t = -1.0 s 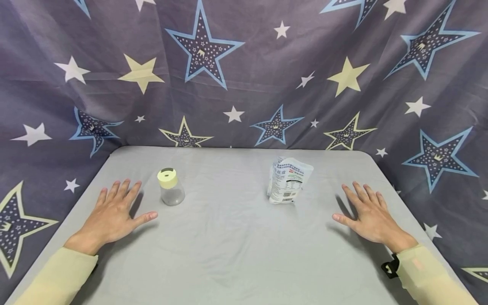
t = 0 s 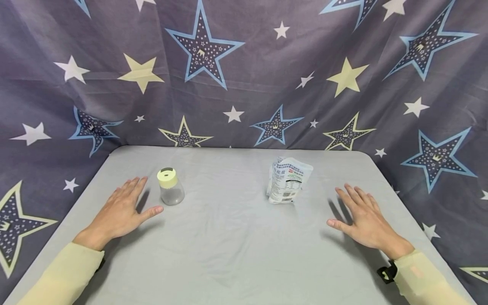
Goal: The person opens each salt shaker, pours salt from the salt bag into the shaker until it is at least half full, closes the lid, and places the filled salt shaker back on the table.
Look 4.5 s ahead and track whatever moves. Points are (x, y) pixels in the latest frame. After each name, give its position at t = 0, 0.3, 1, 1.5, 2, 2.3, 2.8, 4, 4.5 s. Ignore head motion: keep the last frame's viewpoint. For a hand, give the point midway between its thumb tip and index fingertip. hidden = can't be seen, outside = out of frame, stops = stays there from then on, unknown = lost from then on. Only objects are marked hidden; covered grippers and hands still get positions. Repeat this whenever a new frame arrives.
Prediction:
clear glass salt shaker jar: (172, 192) (172, 192) (172, 192) (172, 192) (171, 192) (172, 192) (172, 192) (184, 199) (191, 204)
pale yellow shaker lid: (167, 177) (167, 177) (167, 177) (167, 177) (167, 177) (168, 177) (167, 177) (180, 185) (188, 189)
left hand: (149, 190) (150, 189) (155, 185) (161, 185) (166, 185) (168, 186) (169, 189) (182, 196) (188, 199)

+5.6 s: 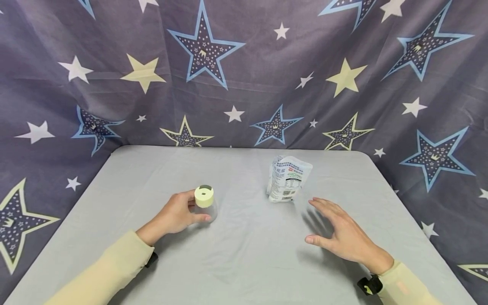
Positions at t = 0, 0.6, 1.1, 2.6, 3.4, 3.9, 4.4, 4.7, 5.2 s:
clear glass salt shaker jar: (207, 210) (214, 214) (220, 216) (239, 225) (245, 231) (247, 232) stops
pale yellow shaker lid: (204, 196) (212, 199) (220, 202) (239, 210) (247, 216) (249, 217) stops
left hand: (204, 206) (210, 209) (217, 211) (236, 221) (243, 227) (245, 228) (246, 229) stops
right hand: (301, 218) (299, 218) (296, 217) (286, 215) (275, 215) (265, 215) (256, 214) (252, 216) (244, 218)

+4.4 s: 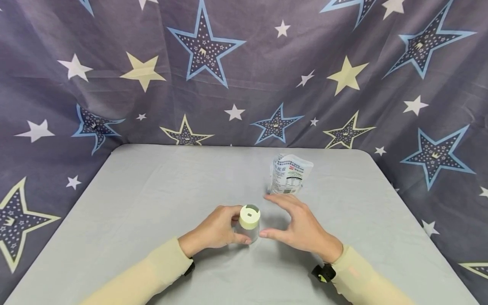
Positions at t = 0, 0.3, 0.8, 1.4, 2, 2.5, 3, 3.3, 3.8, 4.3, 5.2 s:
pale yellow shaker lid: (250, 217) (251, 217) (252, 217) (253, 217) (254, 217) (259, 218) (263, 219) (264, 219) (265, 220) stops
right hand: (256, 213) (252, 215) (244, 217) (241, 217) (241, 219) (245, 219) (250, 219) (251, 221) (252, 221) (254, 222) (258, 225)

